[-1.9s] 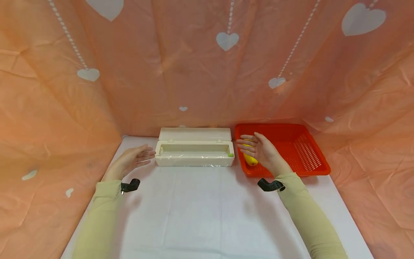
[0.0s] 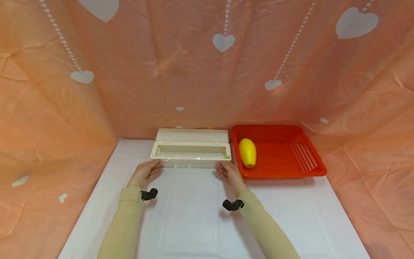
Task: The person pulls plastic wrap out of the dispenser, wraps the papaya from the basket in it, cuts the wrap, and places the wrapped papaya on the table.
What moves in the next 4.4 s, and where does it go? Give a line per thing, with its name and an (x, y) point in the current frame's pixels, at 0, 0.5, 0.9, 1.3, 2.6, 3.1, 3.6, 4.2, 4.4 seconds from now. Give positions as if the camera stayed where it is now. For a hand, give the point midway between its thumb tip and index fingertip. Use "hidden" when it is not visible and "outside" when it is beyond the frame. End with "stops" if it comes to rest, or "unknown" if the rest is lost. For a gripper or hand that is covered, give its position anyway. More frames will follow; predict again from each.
clear plastic wrap: (190, 160) (190, 158) (189, 155) (187, 153) (187, 141) stops
left hand: (157, 161) (153, 158) (154, 154) (152, 151) (147, 131) (146, 129) stops
right hand: (217, 163) (218, 159) (218, 155) (217, 151) (219, 131) (219, 127) stops

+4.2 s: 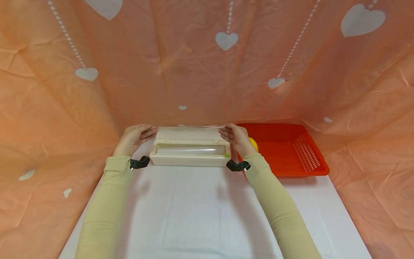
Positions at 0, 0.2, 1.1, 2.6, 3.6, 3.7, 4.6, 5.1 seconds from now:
clear plastic wrap: (190, 136) (190, 136) (190, 136) (190, 130) (191, 127) (191, 126) (191, 123) (192, 121)
left hand: (150, 125) (151, 124) (151, 121) (149, 110) (148, 103) (148, 103) (147, 96) (147, 93)
right hand: (222, 124) (223, 124) (224, 123) (227, 115) (229, 107) (229, 107) (232, 100) (233, 97)

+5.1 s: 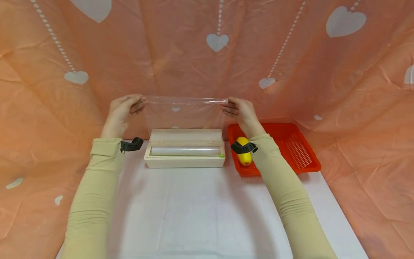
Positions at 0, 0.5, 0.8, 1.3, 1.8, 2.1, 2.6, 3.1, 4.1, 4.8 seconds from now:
clear plastic wrap: (185, 122) (185, 121) (185, 119) (185, 116) (184, 117) (185, 116) (185, 116) (183, 119) (179, 135) (176, 187)
left hand: (139, 95) (136, 93) (138, 89) (135, 79) (134, 82) (133, 82) (133, 80) (130, 84) (114, 120) (121, 210)
right hand: (225, 98) (224, 94) (225, 92) (227, 84) (225, 85) (225, 86) (225, 84) (222, 86) (223, 124) (209, 210)

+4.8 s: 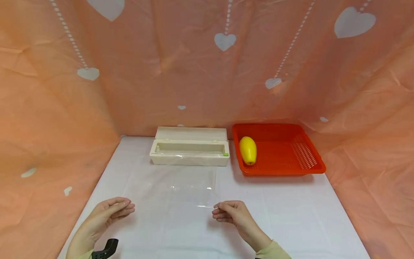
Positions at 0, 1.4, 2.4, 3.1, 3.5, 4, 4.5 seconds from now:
yellow papaya: (248, 150) (248, 150) (248, 150) (247, 149) (250, 150) (253, 142) (247, 142)
clear plastic wrap: (181, 183) (185, 200) stops
left hand: (127, 203) (139, 230) (138, 229) (138, 230) (138, 230) (138, 228) (138, 227)
right hand: (213, 207) (244, 165) (254, 141) (247, 147) (252, 146) (256, 140) (249, 137)

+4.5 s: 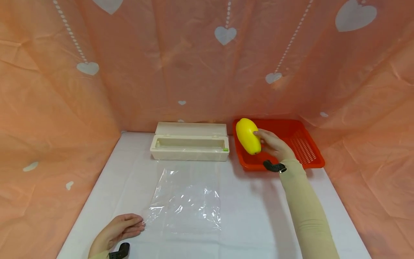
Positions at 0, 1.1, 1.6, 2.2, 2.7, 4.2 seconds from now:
yellow papaya: (248, 136) (198, 176) (188, 189) (188, 195) stops
right hand: (249, 133) (195, 171) (186, 185) (185, 190) (185, 189) (226, 198)

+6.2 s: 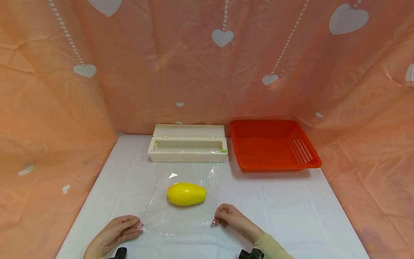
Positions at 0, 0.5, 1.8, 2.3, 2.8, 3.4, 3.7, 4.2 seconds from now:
yellow papaya: (186, 194) (186, 194) (187, 188) (188, 184) (188, 180) stops
clear plastic wrap: (183, 196) (184, 194) (184, 180) (186, 178) stops
left hand: (137, 221) (136, 213) (139, 190) (146, 179) (147, 175) (154, 178) stops
right hand: (213, 215) (214, 212) (213, 188) (215, 181) (214, 174) stops

